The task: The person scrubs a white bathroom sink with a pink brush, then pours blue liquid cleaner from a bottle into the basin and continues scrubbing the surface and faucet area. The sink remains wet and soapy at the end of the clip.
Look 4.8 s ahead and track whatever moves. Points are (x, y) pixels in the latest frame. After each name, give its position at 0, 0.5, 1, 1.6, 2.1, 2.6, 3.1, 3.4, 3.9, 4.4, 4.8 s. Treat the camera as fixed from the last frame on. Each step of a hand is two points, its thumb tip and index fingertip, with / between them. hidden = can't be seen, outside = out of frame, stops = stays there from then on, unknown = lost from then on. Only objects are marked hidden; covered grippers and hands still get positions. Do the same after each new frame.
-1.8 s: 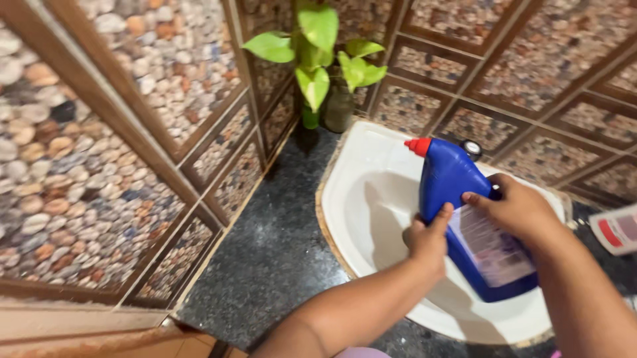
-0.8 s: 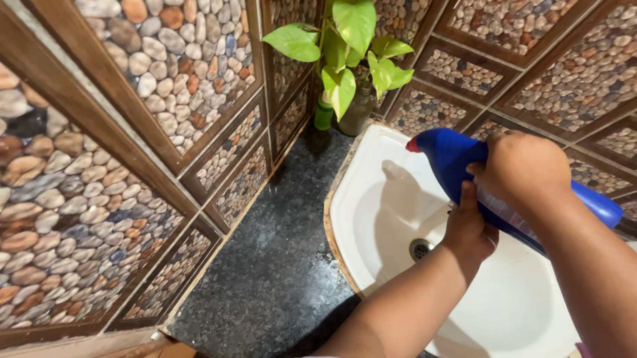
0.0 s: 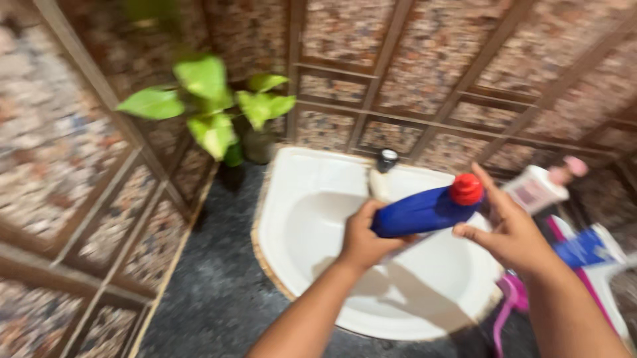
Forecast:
blue cleaner bottle: (423, 212) (408, 233) (402, 234) (397, 242) (411, 241) (411, 245) (405, 245) (406, 235) (405, 204) (397, 196) (408, 201)
red bottle cap: (466, 189) (483, 220) (481, 219) (479, 239) (477, 234) (473, 237) (469, 239) (464, 218) (338, 150) (322, 168) (348, 145)
left hand: (413, 236)/(391, 212) (400, 247)/(388, 223) (397, 245)/(387, 225) (395, 257)/(387, 231) (400, 260)/(384, 228) (399, 264)/(382, 235) (393, 259)/(378, 234) (398, 254)/(378, 230) (387, 192)/(390, 187) (371, 186)/(383, 179) (395, 192)/(395, 187)
right hand: (458, 228)/(472, 170) (475, 230)/(498, 210) (476, 222)/(505, 221) (472, 233)/(501, 241) (472, 258)/(460, 227) (469, 260)/(462, 219) (458, 253)/(459, 225) (457, 232)/(461, 203) (389, 188)/(403, 169) (369, 190)/(378, 165) (399, 191)/(408, 162)

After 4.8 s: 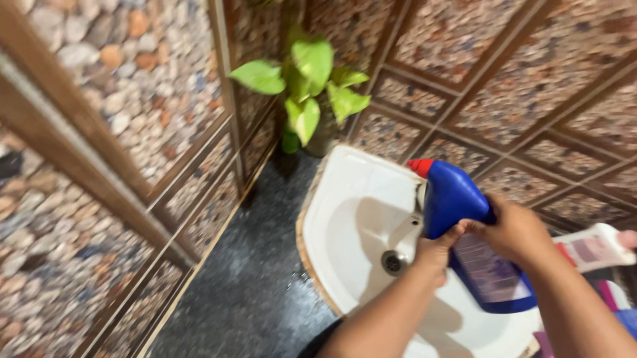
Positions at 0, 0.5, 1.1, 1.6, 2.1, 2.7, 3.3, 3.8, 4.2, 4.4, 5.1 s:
blue cleaner bottle: (474, 239) (481, 263) (451, 290) (467, 266) (461, 282) (467, 282) (478, 285) (474, 288) (469, 293) (471, 296) (475, 297)
red bottle cap: (420, 167) (572, 260) (525, 346) (562, 270) (543, 323) (546, 311) (568, 317) (561, 319) (558, 330) (549, 333) (550, 328)
left hand: (463, 227)/(460, 220) (483, 278)/(459, 251) (440, 305)/(450, 272) (465, 283)/(459, 255) (452, 288)/(456, 271) (444, 288)/(444, 260) (460, 294)/(454, 265) (458, 296)/(451, 268) (453, 301)/(450, 272) (454, 303)/(450, 273) (458, 308)/(451, 275)
right hand: (467, 227)/(482, 199) (548, 237)/(583, 262) (527, 338)/(555, 348) (540, 252)/(573, 288) (552, 318)/(578, 336) (539, 334)/(569, 308) (556, 341)/(587, 305) (553, 344)/(563, 320) (553, 352)/(568, 309) (546, 353)/(587, 298) (530, 350)/(583, 307)

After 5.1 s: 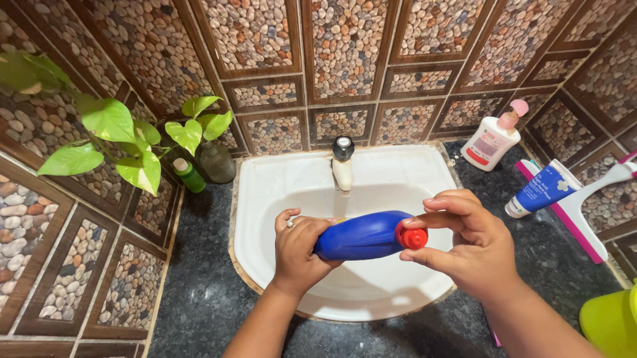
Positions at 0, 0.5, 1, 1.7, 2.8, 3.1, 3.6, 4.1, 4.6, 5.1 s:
blue cleaner bottle: (361, 237) (361, 238) (361, 240) (361, 245) (393, 230) (396, 216) (385, 229) (390, 220) (379, 219) (379, 204)
red bottle cap: (412, 235) (415, 233) (418, 234) (426, 242) (306, 224) (302, 200) (309, 187) (316, 184) (316, 176) (281, 198)
left hand: (354, 252)/(335, 228) (357, 255)/(336, 230) (354, 252)/(338, 234) (358, 256)/(343, 235) (377, 221)/(378, 215) (380, 208)/(376, 200) (384, 221)/(367, 208) (384, 226)/(368, 210) (371, 223)/(359, 203) (353, 203)/(359, 191)
right hand: (408, 260)/(425, 206) (395, 251)/(413, 213) (409, 249)/(425, 225) (440, 262)/(435, 233) (358, 228)/(366, 204) (366, 209)/(374, 179) (329, 191)/(335, 168) (332, 192)/(341, 170) (366, 169)/(361, 137) (359, 192)/(369, 175)

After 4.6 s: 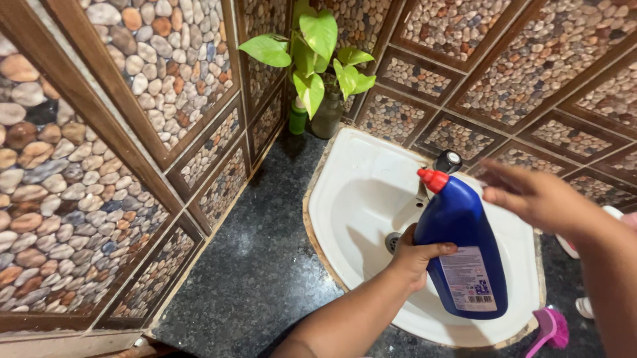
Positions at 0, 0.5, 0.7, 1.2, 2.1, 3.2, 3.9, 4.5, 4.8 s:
blue cleaner bottle: (460, 249) (464, 235) (461, 230) (454, 228) (456, 237) (453, 240) (451, 249) (470, 232) (462, 228)
red bottle cap: (433, 179) (382, 183) (376, 180) (371, 176) (466, 169) (567, 177) outside stops
left hand: (453, 248)/(442, 224) (439, 221)/(442, 214) (435, 216)/(439, 207) (427, 211)/(433, 204) (458, 241)/(434, 221) (452, 248)/(429, 225) (453, 262)/(430, 237) (448, 235)/(436, 221) (442, 236)/(432, 224)
right hand: (485, 196)/(485, 165) (456, 214)/(470, 204) (450, 207)/(464, 198) (443, 202)/(456, 194) (446, 187)/(467, 159) (560, 186)/(583, 172) (530, 301)/(542, 285) (457, 232)/(474, 208) (454, 229)/(473, 205)

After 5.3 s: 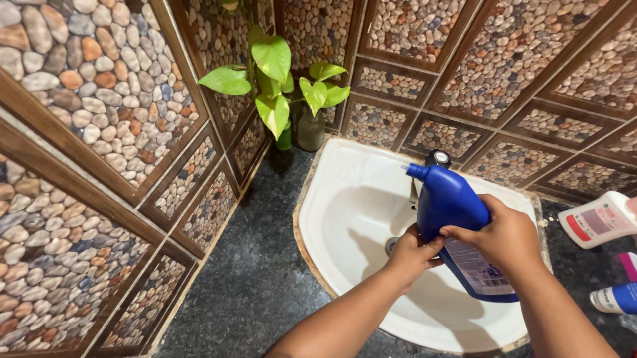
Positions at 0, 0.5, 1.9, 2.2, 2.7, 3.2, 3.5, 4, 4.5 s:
blue cleaner bottle: (464, 232) (467, 236) (467, 197) (461, 237) (495, 319) (522, 348) (462, 288) (403, 218) (533, 278)
left hand: (442, 237)/(438, 225) (451, 246)/(448, 241) (445, 197)/(452, 202) (440, 239)/(445, 237) (479, 331)/(484, 325) outside (441, 297)/(449, 300) (390, 226)/(399, 233) (509, 281)/(517, 293)
right hand: (444, 233)/(475, 207) (450, 236)/(466, 205) (440, 189)/(458, 159) (435, 233)/(453, 203) (478, 319)/(499, 287) (509, 348)/(527, 317) (436, 290)/(438, 253) (389, 218)/(403, 189) (511, 264)/(531, 234)

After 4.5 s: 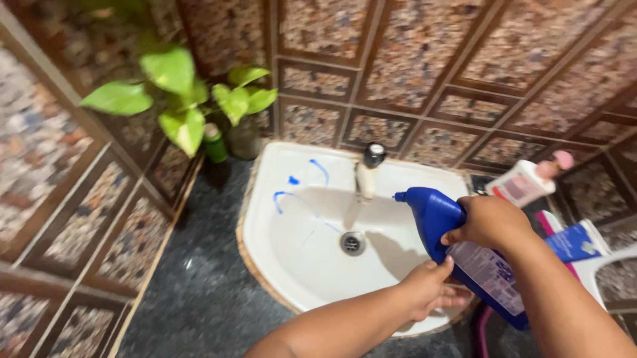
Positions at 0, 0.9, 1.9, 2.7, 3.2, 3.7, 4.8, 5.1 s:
blue cleaner bottle: (468, 254) (512, 249) (557, 321) (432, 333) outside (501, 342) (405, 255) (406, 254)
left hand: (450, 259)/(459, 269) (497, 250)/(503, 269) (530, 316)/(537, 336) (408, 347)/(417, 353) outside (471, 341)/(472, 340) (407, 272)/(383, 235) (408, 271)/(385, 236)
right hand: (446, 246)/(460, 213) (495, 237)/(516, 214) (527, 299)/(551, 270) (405, 333)/(417, 294) (477, 357)/(490, 306) (477, 329)/(504, 294) (555, 283)/(562, 291) (562, 294)/(566, 300)

